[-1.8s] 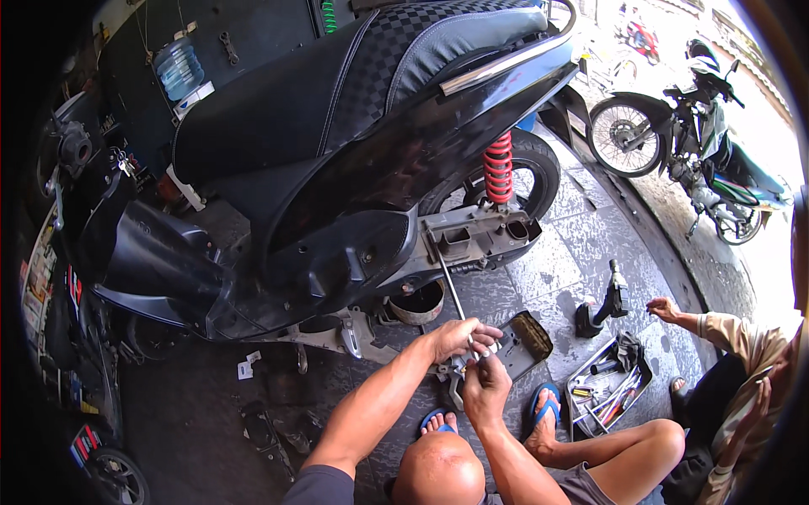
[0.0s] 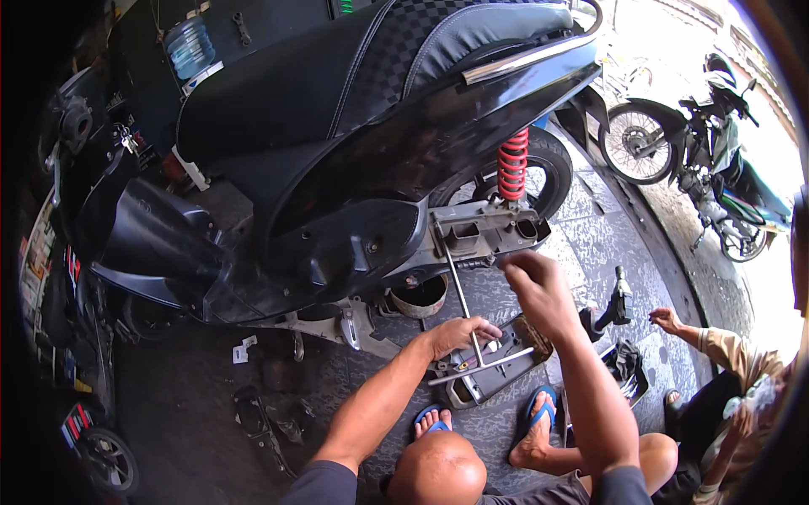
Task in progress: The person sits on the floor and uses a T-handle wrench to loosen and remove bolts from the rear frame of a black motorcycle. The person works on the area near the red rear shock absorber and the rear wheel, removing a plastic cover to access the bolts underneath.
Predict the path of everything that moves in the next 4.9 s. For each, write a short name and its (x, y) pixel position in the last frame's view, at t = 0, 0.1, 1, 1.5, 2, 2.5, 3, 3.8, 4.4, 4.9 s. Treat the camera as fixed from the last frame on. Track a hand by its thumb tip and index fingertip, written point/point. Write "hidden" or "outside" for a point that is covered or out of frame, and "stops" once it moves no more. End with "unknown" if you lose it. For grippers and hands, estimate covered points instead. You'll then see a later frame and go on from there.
metal T-handle wrench: (464, 307) (462, 305) (464, 298) (463, 294) (458, 301) (457, 307) (459, 309) (444, 318) (567, 335) (539, 318)
black plastic cover tray holding a brush and bolts: (496, 361) (496, 361) (496, 361) (496, 361) (496, 361) (496, 361) (496, 361) (496, 361) (496, 361) (472, 375)
left hand: (484, 321)/(498, 336) (487, 317)/(491, 342) (474, 309)/(482, 323) (473, 300)/(474, 311) (440, 274)/(440, 274) (429, 238)/(427, 230) (432, 228)/(426, 230) (420, 228)/(405, 236) (519, 352)/(501, 349) (441, 402)/(433, 419)
right hand: (514, 273)/(507, 271) (480, 233)/(481, 233) (451, 193)/(461, 197) (502, 349)/(503, 350) (474, 331)/(461, 341) (466, 340)/(455, 348) (464, 336)/(458, 343) (464, 351)/(451, 355) (574, 352)/(562, 354) (550, 335)/(538, 338)

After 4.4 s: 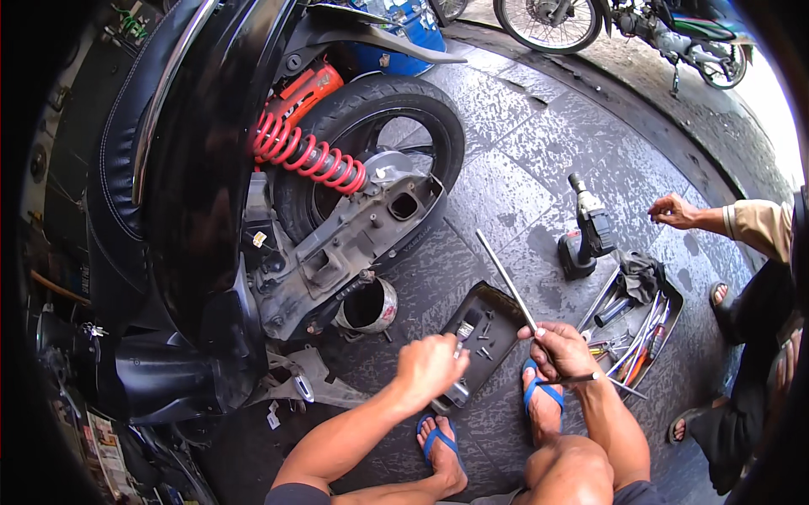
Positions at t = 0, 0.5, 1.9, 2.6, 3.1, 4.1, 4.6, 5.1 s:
metal T-handle wrench: (523, 309) (490, 292) (477, 307) (472, 315) (455, 327) (416, 332) (406, 341) (410, 347)
black plastic cover tray holding a brush and bolts: (473, 346) (469, 359) (484, 259) stops
left hand: (467, 352)/(446, 354) (440, 404)/(442, 421) (390, 260)/(396, 246) (380, 271)/(378, 263) (366, 280)/(367, 269) (355, 297)/(364, 283) (388, 364)/(417, 371) (442, 397)/(434, 396)
right hand: (539, 330)/(524, 337) (510, 309)/(495, 318) (499, 320)/(484, 330) (491, 327)/(476, 336) (475, 339)/(462, 349) (429, 339)/(415, 347) (417, 344)/(402, 351) (411, 350)/(400, 357)

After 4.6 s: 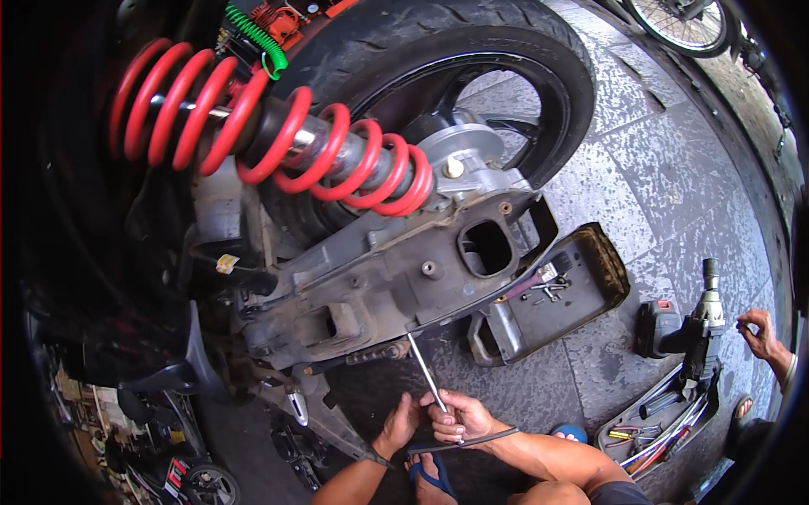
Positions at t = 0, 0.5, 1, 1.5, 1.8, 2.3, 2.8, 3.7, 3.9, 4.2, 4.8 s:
metal T-handle wrench: (431, 386) (433, 384) (444, 386) (447, 367) (455, 372) (445, 385) (444, 384) (443, 389) (442, 386) (439, 390) (445, 388)
left hand: (401, 394)/(433, 405) (453, 443)/(445, 437) (481, 426)/(474, 421) (416, 376)/(427, 381) (435, 352)/(446, 356) (420, 339)/(444, 345) (417, 328)/(436, 333) (426, 326)/(433, 332) (420, 322)/(435, 331) (401, 299)/(414, 296) (404, 289)/(415, 285)
right hand: (443, 393)/(423, 400) (434, 402)/(418, 407) (454, 410)/(443, 408) (437, 395)/(446, 396) (449, 395)/(458, 390) (437, 404)/(440, 405) (429, 397)/(437, 407) (429, 400)/(449, 405) (418, 402)/(438, 407) (425, 400)/(436, 403) (435, 399)/(442, 405)

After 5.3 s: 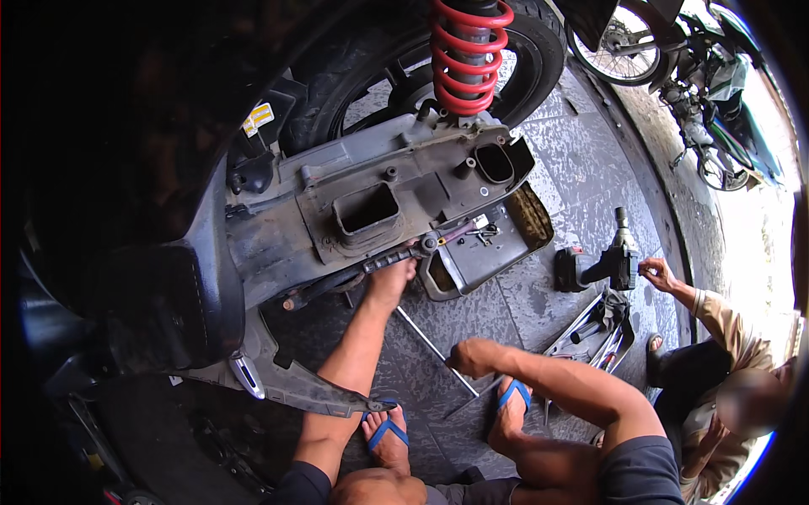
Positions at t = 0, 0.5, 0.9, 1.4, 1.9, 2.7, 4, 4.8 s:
metal T-handle wrench: (436, 352) (422, 354) (422, 354) (422, 354) (427, 361) (439, 359) (389, 363) (352, 377)
left hand: (404, 241)/(410, 240) (346, 257)/(350, 254) (313, 274)/(310, 267) (338, 257)/(330, 245) (365, 236)/(359, 226) (347, 228)/(345, 210) (296, 265)/(286, 259) (268, 286)/(260, 277)
right hand: (448, 365)/(460, 368) (476, 225)/(484, 219) (514, 211)/(518, 204) (474, 376)/(483, 372) (461, 387)/(463, 381) (459, 392)/(462, 389) (410, 394)/(409, 394) (372, 391)/(364, 400)

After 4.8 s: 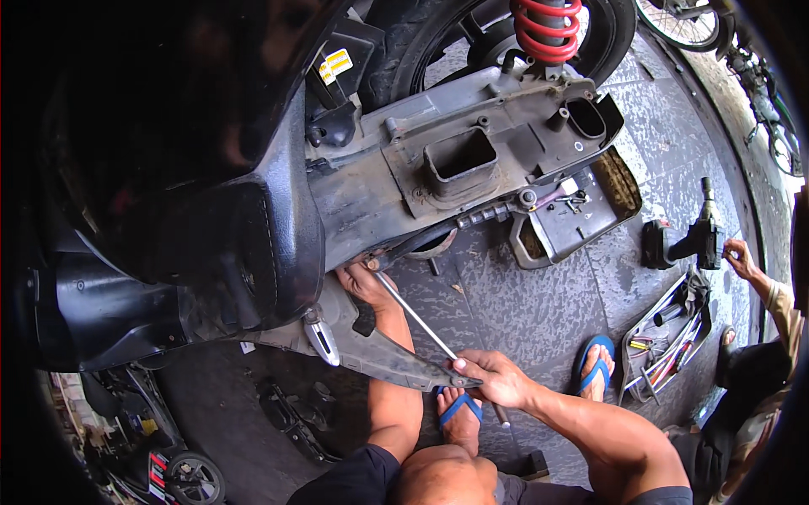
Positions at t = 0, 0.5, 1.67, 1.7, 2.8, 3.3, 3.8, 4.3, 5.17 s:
metal T-handle wrench: (440, 343) (412, 337) (391, 339) (392, 338) (380, 336) (374, 330) (387, 327) (388, 322) (390, 333)
left hand: (355, 249)/(346, 241) (356, 254)/(347, 241) (292, 332)/(303, 306) (284, 314)/(295, 291) (405, 392)/(389, 400) (426, 388)/(414, 383) (460, 370)/(483, 366) (382, 327)/(388, 323) (379, 327)/(391, 323)
right hand: (456, 361)/(446, 371) (422, 343)/(412, 364) (402, 337)/(385, 354) (402, 337)/(385, 355) (399, 348)/(379, 359) (382, 346)/(374, 358) (408, 365)/(400, 355) (410, 350)/(408, 347) (401, 346)/(402, 341)

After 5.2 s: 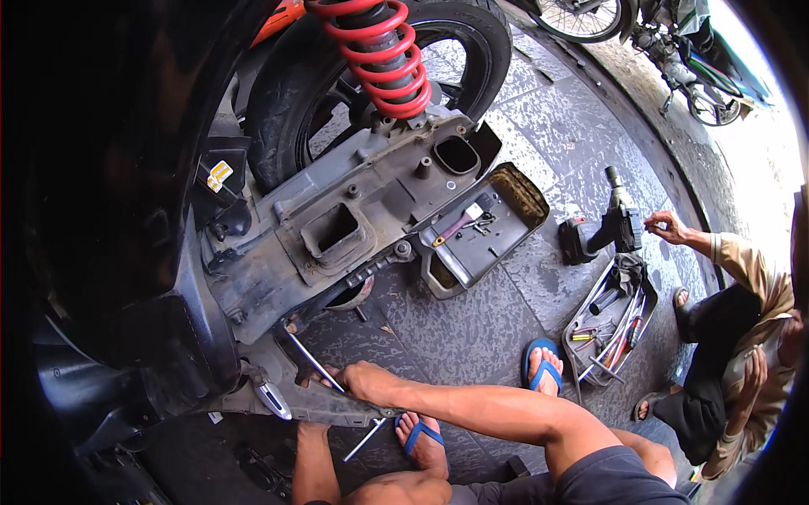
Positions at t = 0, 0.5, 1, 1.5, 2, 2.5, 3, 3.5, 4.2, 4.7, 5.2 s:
metal T-handle wrench: (332, 381) (329, 380) (330, 379) (327, 379) (326, 380) (330, 381) (331, 381) (333, 381) (338, 382) (408, 392) (476, 390)
left hand: (322, 377)/(332, 372) (324, 386)/(325, 381) (324, 382)/(329, 376) (319, 385)/(327, 377) (315, 380)/(326, 378) (317, 379)/(328, 375) (317, 385)/(321, 378) (314, 369)/(327, 362) (270, 317)/(279, 309) (273, 308)/(274, 294) (274, 312)/(274, 301)
right hand: (346, 391)/(346, 386) (352, 406)/(345, 399) (352, 404)/(345, 399) (348, 408)/(339, 401) (348, 402)/(341, 396) (356, 399)/(350, 395) (353, 403)/(345, 398) (342, 397)/(338, 394) (354, 399)/(342, 393) (436, 423)/(440, 414) (499, 411)/(502, 406)

